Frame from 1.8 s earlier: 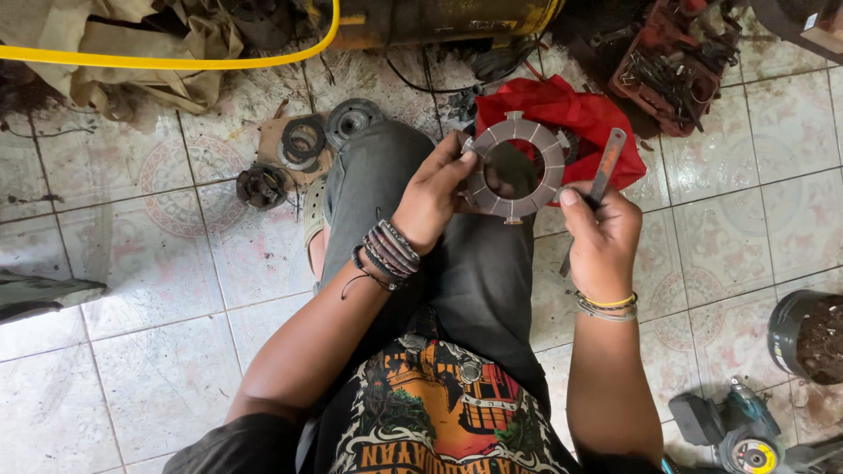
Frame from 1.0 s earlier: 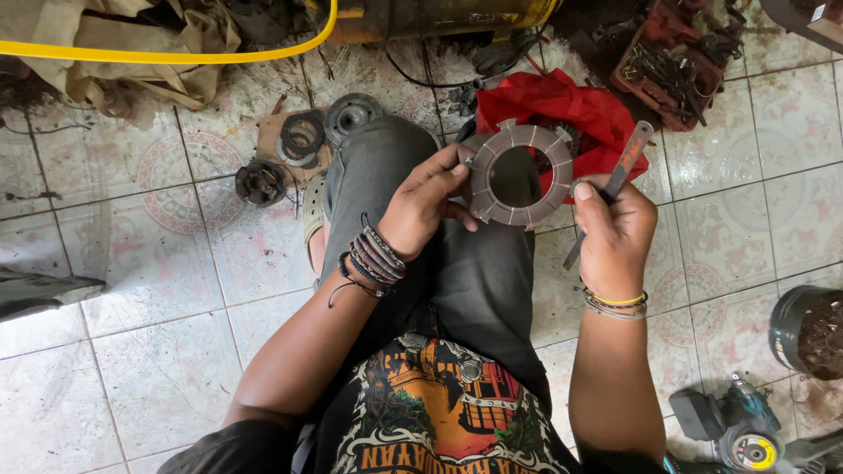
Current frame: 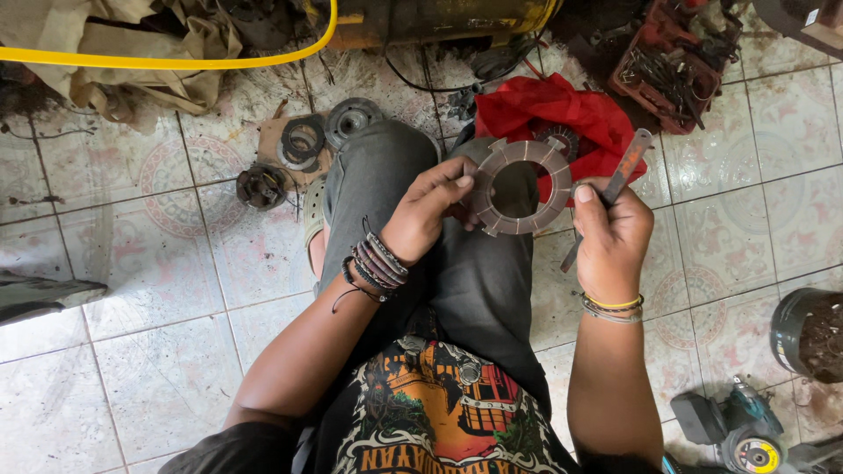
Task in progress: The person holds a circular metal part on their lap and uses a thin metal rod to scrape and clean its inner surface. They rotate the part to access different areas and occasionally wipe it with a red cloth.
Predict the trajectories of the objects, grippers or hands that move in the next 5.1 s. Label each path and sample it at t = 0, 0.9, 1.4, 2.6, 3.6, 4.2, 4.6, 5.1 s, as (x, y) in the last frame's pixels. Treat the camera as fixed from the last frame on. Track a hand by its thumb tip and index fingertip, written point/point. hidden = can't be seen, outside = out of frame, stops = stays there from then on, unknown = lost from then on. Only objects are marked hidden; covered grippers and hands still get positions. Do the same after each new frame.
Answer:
ring-shaped clutch friction plate: (520, 188) (508, 195) (487, 188) stops
thin hacksaw blade: (606, 200) (592, 204) (569, 239) (580, 233) (573, 226) (595, 233) (596, 234) (583, 226)
left hand: (470, 184)/(487, 190) (485, 167)/(489, 193) (465, 161)/(462, 187) (480, 167)/(463, 182) (482, 168)/(461, 181) stops
right hand: (583, 189)/(574, 197) (566, 194)/(559, 199) (550, 207)/(535, 239) (531, 211)/(552, 232) (525, 212)/(544, 223) (546, 212)/(561, 234) (550, 210)/(563, 233) (526, 206)/(541, 228)

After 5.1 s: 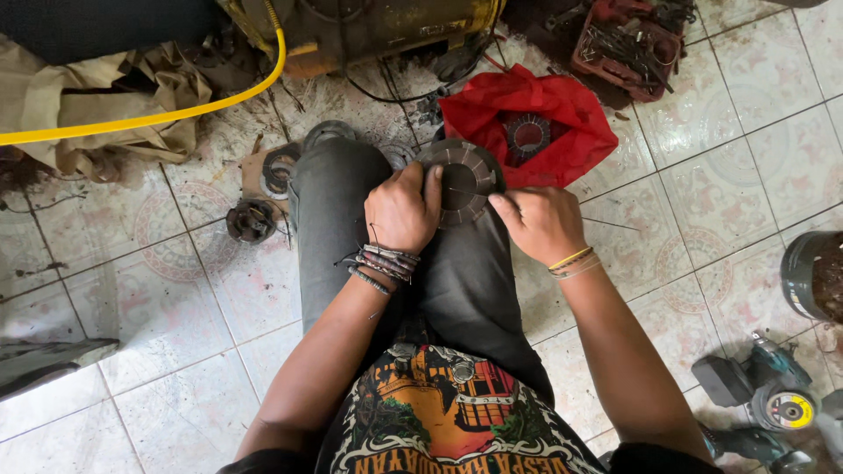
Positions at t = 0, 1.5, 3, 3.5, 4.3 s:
right hand: (495, 199)/(515, 217) (516, 200)/(538, 225) (483, 203)/(507, 208) (498, 205)/(522, 208) (496, 204)/(518, 208)

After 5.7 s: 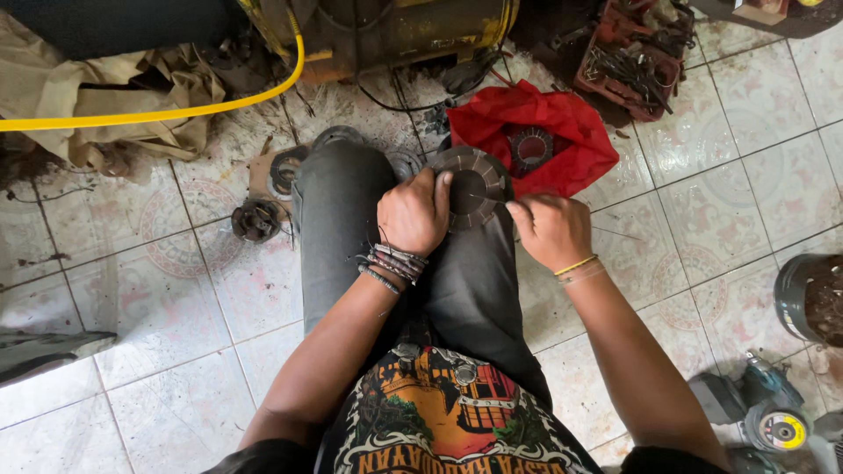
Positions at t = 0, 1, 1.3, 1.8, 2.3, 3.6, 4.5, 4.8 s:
thin hacksaw blade: (558, 217) (568, 219) (569, 221) (543, 215) (556, 218) (556, 215) (559, 216) (625, 231)
right hand: (510, 208)/(526, 219) (516, 203)/(537, 223) (518, 206)/(538, 225) (495, 202)/(517, 220) (512, 204)/(531, 225) (495, 208)/(520, 219) (507, 203)/(530, 223) (569, 216)/(593, 235)

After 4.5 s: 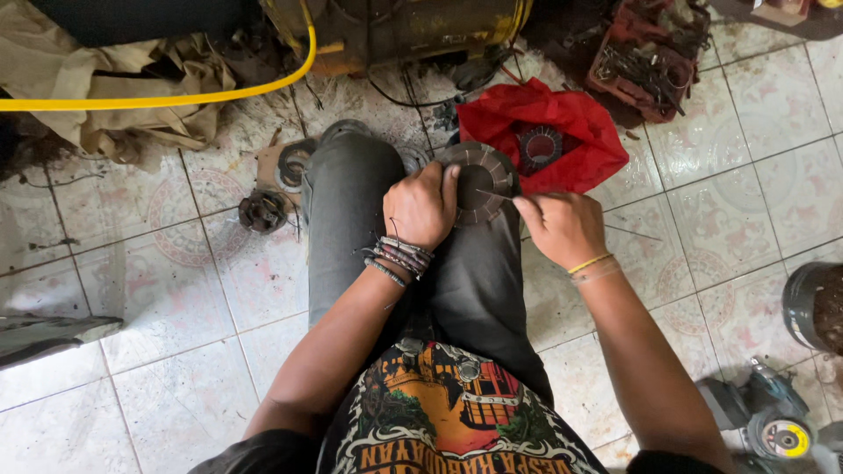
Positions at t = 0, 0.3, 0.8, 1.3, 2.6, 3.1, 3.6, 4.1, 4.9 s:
thin hacksaw blade: (569, 215) (636, 231) (583, 232) (584, 231) (573, 228) (580, 223) (563, 216) stops
right hand: (517, 200)/(539, 221) (579, 215)/(603, 234) (555, 218)/(551, 229) (550, 217)/(559, 227) (532, 211)/(538, 218) (533, 212)/(544, 216) (517, 199)/(533, 214) (527, 206)/(543, 217) (519, 207)/(536, 210)

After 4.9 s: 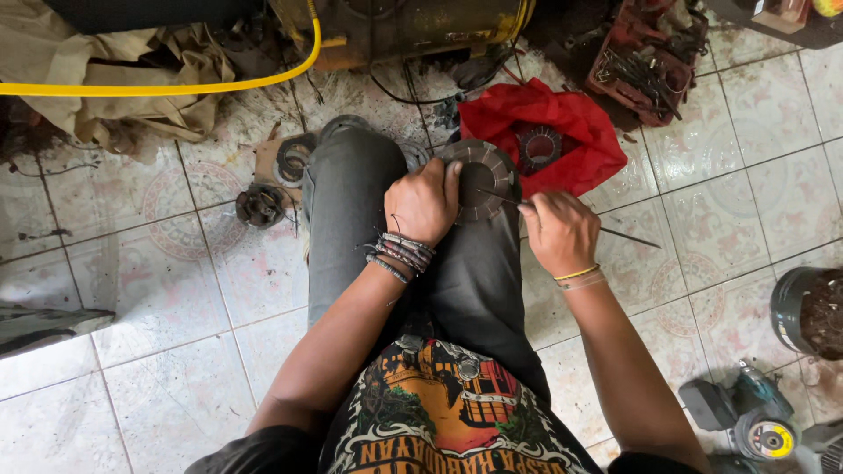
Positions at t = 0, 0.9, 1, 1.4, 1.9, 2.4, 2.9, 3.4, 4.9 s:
ring-shaped clutch friction plate: (476, 183) (475, 185) (475, 184) (476, 187) (475, 186) (476, 188) (473, 185) (449, 166) (383, 31)
thin hacksaw blade: (568, 219) (575, 221) (566, 217) (613, 226) (564, 224) (586, 243) (585, 215) (626, 248) (490, 14)
left hand: (457, 167)/(442, 179) (458, 167)/(442, 180) (458, 166)/(441, 179) (458, 170)/(442, 182) (457, 167)/(442, 182) (457, 171)/(444, 184) (453, 166)/(440, 186) (440, 170)/(442, 167) (326, 40)/(349, 23)
right hand: (519, 206)/(535, 210) (532, 206)/(544, 209) (526, 205)/(536, 213) (596, 203)/(591, 227) (525, 207)/(535, 221) (566, 216)/(554, 229) (534, 200)/(537, 199) (603, 225)/(604, 230) outside

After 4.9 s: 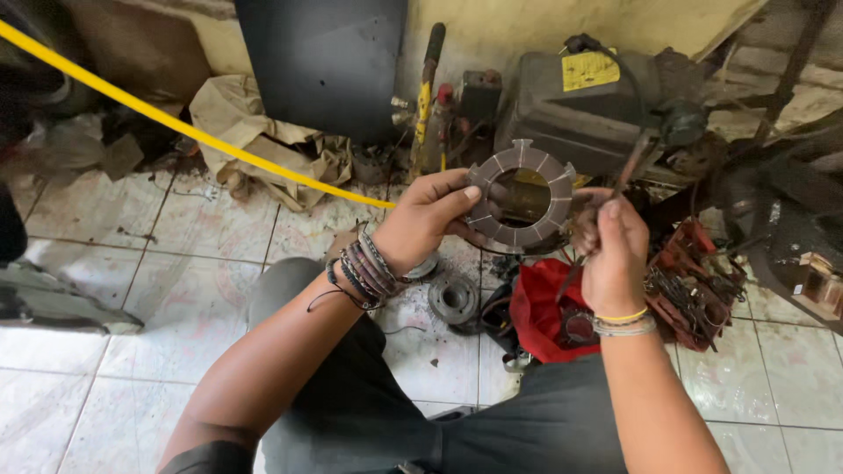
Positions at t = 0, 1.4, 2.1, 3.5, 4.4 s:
ring-shaped clutch friction plate: (519, 198) (538, 210) (531, 215) (529, 236) (563, 212)
thin hacksaw blade: (603, 217) (603, 226) (592, 236) (584, 243) (617, 231)
left hand: (479, 190)/(497, 184) (517, 182)/(527, 189) (532, 182)/(535, 187) (542, 178)/(523, 208) (553, 195)/(553, 209)
right hand: (613, 201)/(581, 191) (607, 215)/(584, 202) (565, 229)/(572, 218) (559, 230)/(554, 236) (594, 213)/(577, 224)

